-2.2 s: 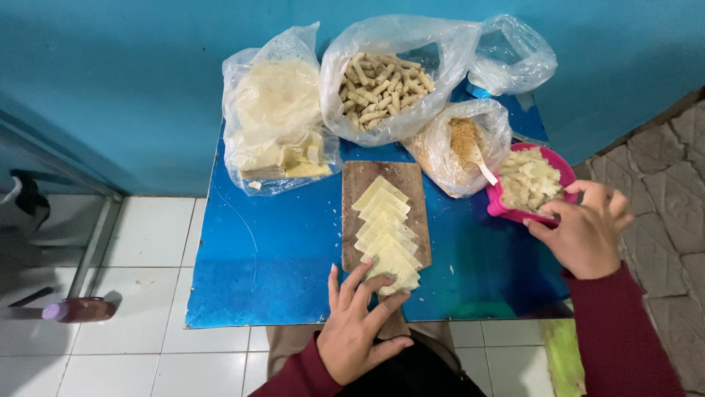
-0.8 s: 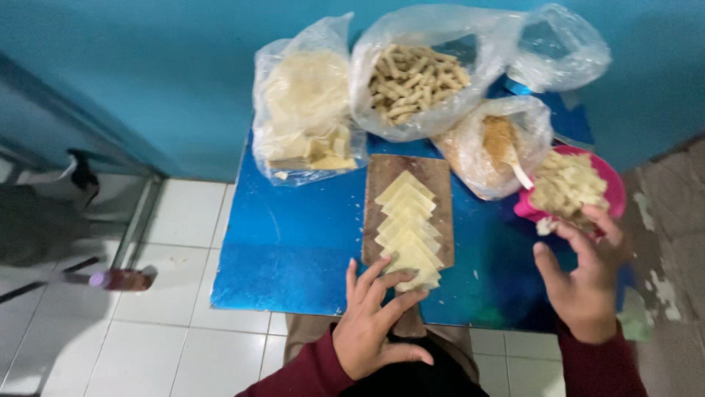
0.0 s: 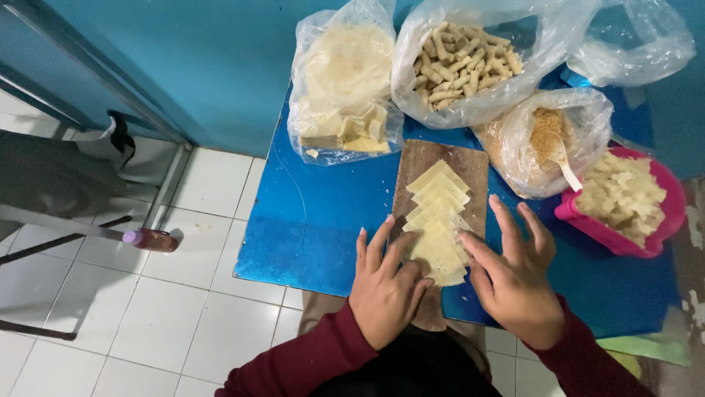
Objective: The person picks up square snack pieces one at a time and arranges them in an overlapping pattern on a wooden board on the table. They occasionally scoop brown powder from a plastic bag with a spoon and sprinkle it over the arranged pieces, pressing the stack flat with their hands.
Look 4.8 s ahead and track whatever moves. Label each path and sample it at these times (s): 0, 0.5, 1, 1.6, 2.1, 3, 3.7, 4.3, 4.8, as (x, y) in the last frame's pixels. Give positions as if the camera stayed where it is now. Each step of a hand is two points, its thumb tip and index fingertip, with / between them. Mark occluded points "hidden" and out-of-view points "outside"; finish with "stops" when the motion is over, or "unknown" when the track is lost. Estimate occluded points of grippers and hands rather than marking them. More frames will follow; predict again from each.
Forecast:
left hand: (430, 284)/(418, 276) (420, 248)/(416, 207) (416, 249)/(411, 205) (414, 246)/(411, 203) (422, 227)/(417, 182) (412, 179)/(412, 138) (407, 174)/(406, 132) (410, 174)/(407, 131) (405, 186)/(399, 144)
right hand: (475, 263)/(460, 236) (470, 259)/(443, 233) (461, 259)/(426, 238) (475, 195)/(442, 178) (486, 204)/(440, 182) (482, 167)/(431, 156) (479, 150)/(439, 133) (468, 150)/(419, 140) (455, 180)/(438, 146)

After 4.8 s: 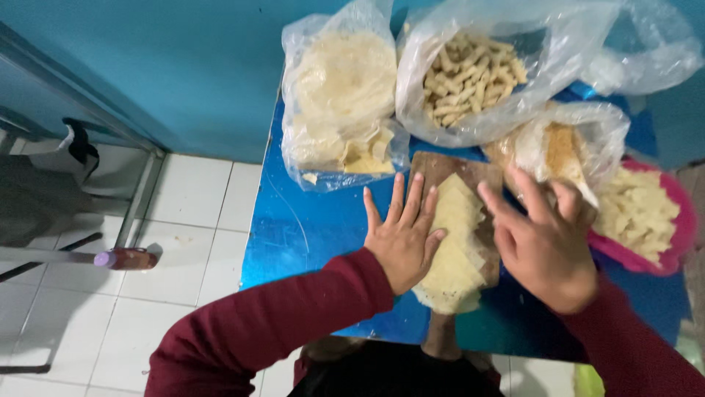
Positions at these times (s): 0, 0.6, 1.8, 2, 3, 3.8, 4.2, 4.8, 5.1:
left hand: (441, 234)/(432, 187) (441, 296)/(440, 220) (434, 299)/(429, 223) (436, 296)/(431, 221) (434, 299)/(429, 225) (439, 299)/(433, 224) stops
right hand: (499, 229)/(481, 193) (464, 340)/(449, 299) (495, 277)/(453, 249) (508, 275)/(455, 249) (579, 275)/(580, 255) (604, 266)/(611, 251) (562, 301)/(545, 275) (522, 283)/(480, 253) (500, 264)/(456, 241)

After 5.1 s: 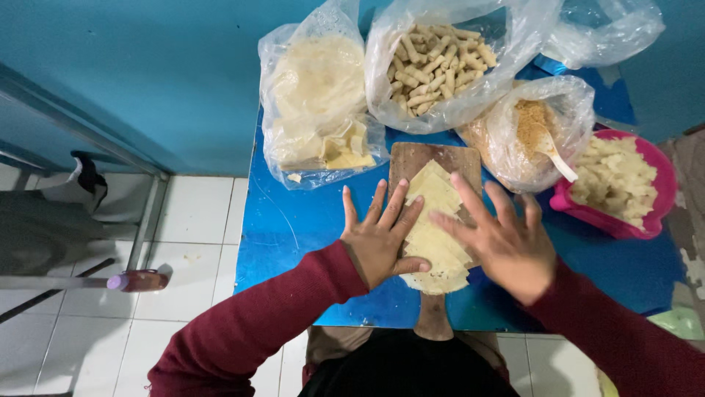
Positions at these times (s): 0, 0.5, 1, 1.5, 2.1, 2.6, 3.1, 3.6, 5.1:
right hand: (480, 228)/(434, 210) (568, 241)/(534, 208) (463, 218)/(426, 205) (466, 182)/(427, 164) (454, 184)/(433, 162) (484, 209)/(435, 192) (472, 208)/(443, 197) (481, 228)/(449, 194) (499, 219)/(481, 192)

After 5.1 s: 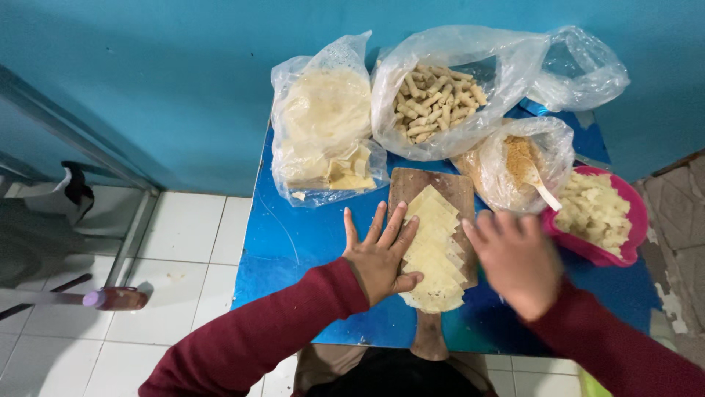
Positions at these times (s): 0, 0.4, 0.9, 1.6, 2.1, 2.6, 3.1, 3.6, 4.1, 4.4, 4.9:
white plastic spoon: (543, 191) (543, 191) (548, 151) (566, 156) (571, 158) (577, 161) (545, 215) (487, 277) (483, 292) (481, 292) (598, 176)
left hand: (421, 280)/(412, 218) (425, 273)/(417, 212) (422, 259)/(419, 208) (435, 189)/(443, 162) (427, 192)/(433, 166) (423, 191)/(427, 169) (421, 253)/(416, 243) (444, 301)/(425, 292) (446, 298)/(431, 287) (447, 299)/(434, 290) (448, 301)/(438, 290)
right hand: (492, 243)/(475, 217) (556, 202)/(573, 182) (569, 148)/(563, 145) (596, 149)/(583, 145) (599, 153)/(585, 149) (620, 154)/(604, 152) (606, 205)/(581, 210) (535, 287)/(520, 280) (526, 321)/(513, 308) (527, 322)/(510, 311) (623, 217)/(615, 206)

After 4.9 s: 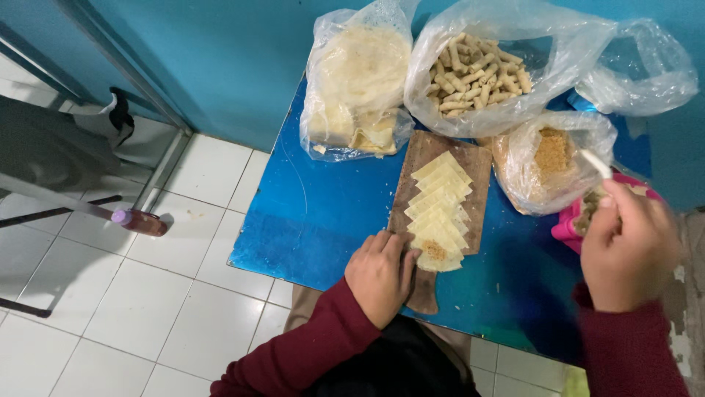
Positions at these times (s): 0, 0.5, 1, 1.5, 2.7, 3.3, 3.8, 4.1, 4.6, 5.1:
white plastic spoon: (593, 162) (549, 179) stops
left hand: (415, 252)/(408, 240) (417, 251)/(403, 244) (417, 260)/(417, 255) (428, 257)/(428, 244) (432, 257)/(439, 243) (430, 279)/(432, 251) (429, 262)/(428, 247) (431, 243)/(424, 239) (423, 249)/(432, 240) (423, 249)/(426, 237)
right hand: (607, 206)/(602, 193) (488, 252)/(500, 239) (453, 266)/(467, 254) (457, 265)/(475, 241) (447, 260)/(460, 228) (458, 281)/(454, 252) (448, 254)/(450, 251) (446, 251)/(452, 252) (452, 257)/(443, 244) (442, 257)/(444, 245)

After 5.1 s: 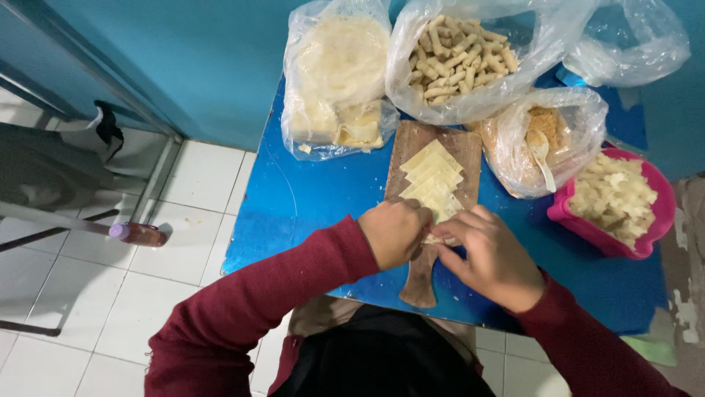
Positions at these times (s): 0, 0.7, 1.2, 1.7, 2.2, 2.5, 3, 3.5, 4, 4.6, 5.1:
thin pale pastry wrapper: (433, 235) (432, 204) (430, 196) (429, 196) (428, 195) (430, 189) (430, 184) (427, 173) (438, 180) (438, 132) hidden
left hand: (421, 241)/(422, 228) (422, 203)/(425, 196) (422, 198)/(424, 190) (421, 201)/(428, 189) (423, 199)/(428, 185) (423, 195)/(427, 185) (424, 192)/(424, 185) (418, 196)/(419, 172) (428, 176)/(438, 157) (433, 139)/(437, 125) (462, 91)/(493, 51)
right hand: (440, 248)/(440, 235) (432, 215)/(437, 199) (437, 197)/(440, 192) (441, 199)/(433, 190) (436, 200)/(436, 190) (441, 194)/(437, 185) (442, 195)/(434, 180) (447, 186)/(434, 165) (457, 189)/(453, 179) (445, 199)/(446, 173) (539, 153)/(560, 141)

